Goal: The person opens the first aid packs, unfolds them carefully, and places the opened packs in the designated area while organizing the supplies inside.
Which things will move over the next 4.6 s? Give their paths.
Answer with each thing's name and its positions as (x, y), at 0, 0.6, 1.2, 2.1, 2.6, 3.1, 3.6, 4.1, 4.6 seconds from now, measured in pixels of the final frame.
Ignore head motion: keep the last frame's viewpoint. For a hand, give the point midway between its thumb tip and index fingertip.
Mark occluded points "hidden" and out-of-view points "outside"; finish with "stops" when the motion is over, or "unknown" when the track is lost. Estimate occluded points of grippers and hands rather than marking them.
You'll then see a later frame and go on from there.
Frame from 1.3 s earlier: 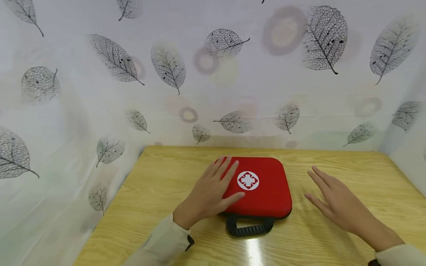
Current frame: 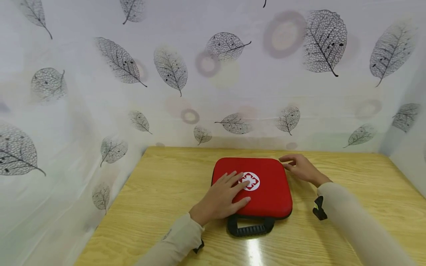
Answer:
right hand: (281, 163) (277, 167) (278, 168) (281, 169) (283, 172) (284, 173) (283, 170) (284, 166) (287, 176)

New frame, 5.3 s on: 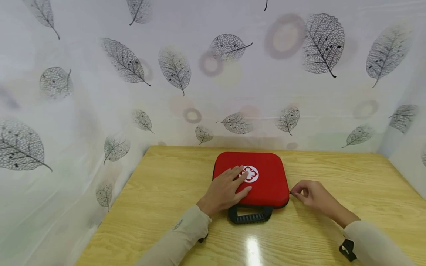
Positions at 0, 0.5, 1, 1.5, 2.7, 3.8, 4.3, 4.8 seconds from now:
red zippered first aid case: (251, 182) (251, 181) (251, 182) (250, 181) (243, 189) (247, 191) stops
right hand: (292, 194) (293, 206) (290, 212) (290, 206) (284, 177) (276, 168) (278, 171) (282, 181)

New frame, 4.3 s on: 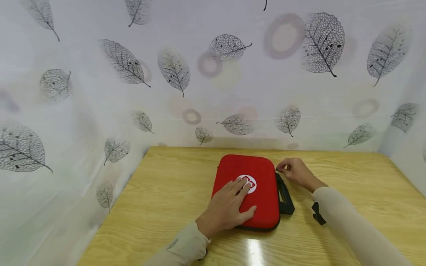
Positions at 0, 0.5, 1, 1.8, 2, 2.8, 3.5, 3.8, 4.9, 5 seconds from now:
red zippered first aid case: (247, 191) (247, 189) (248, 188) (248, 185) (248, 184) (248, 183) (248, 183) (246, 181) (240, 188) (240, 189)
right hand: (278, 171) (282, 182) (285, 186) (288, 200) (289, 203) (286, 215) (283, 218) (283, 212) (286, 185) (285, 183)

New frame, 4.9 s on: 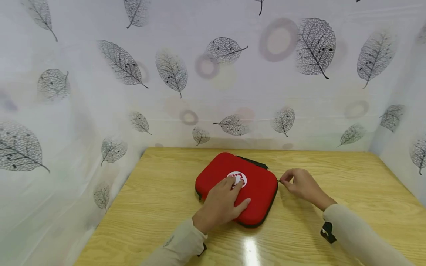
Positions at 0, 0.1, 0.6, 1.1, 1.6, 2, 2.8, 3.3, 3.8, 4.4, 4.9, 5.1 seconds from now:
right hand: (282, 183) (281, 181) (278, 174) (276, 170) (277, 172) (281, 182) (287, 207) (287, 219) (283, 226) (287, 209) (287, 191) (285, 185)

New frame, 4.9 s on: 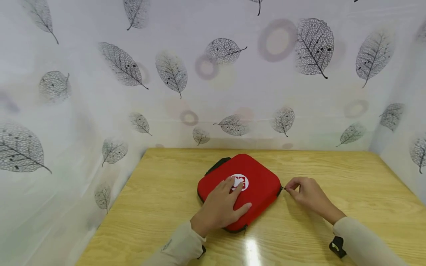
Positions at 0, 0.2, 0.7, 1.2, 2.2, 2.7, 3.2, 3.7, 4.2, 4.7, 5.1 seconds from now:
red zippered first aid case: (240, 190) (241, 192) (243, 195) (247, 195) (248, 193) (248, 190) (249, 190) (248, 191) (248, 191) (248, 189) (246, 185)
left hand: (246, 195) (248, 197) (251, 200) (255, 202) (255, 201) (256, 198) (242, 200) (221, 205) (223, 213) (223, 207) (222, 199)
right hand: (287, 191) (285, 184) (281, 175) (277, 171) (280, 177) (280, 176) (282, 177) (272, 189) stops

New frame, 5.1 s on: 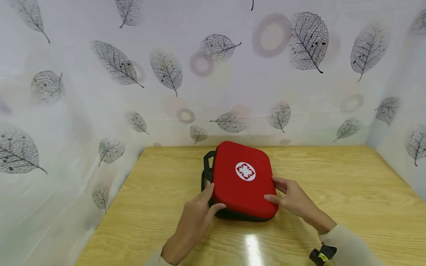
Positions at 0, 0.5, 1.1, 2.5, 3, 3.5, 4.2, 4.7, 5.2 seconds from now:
red zippered first aid case: (242, 182) (239, 178) (239, 178) (242, 181) (250, 183) (257, 184) stops
left hand: (219, 196) (228, 185) (239, 182) (256, 182) (210, 180) (199, 188) (195, 189) (197, 185) (198, 184)
right hand: (268, 188) (266, 187) (268, 188) (261, 171) (287, 169) (311, 171) (325, 184) (331, 193) (332, 202)

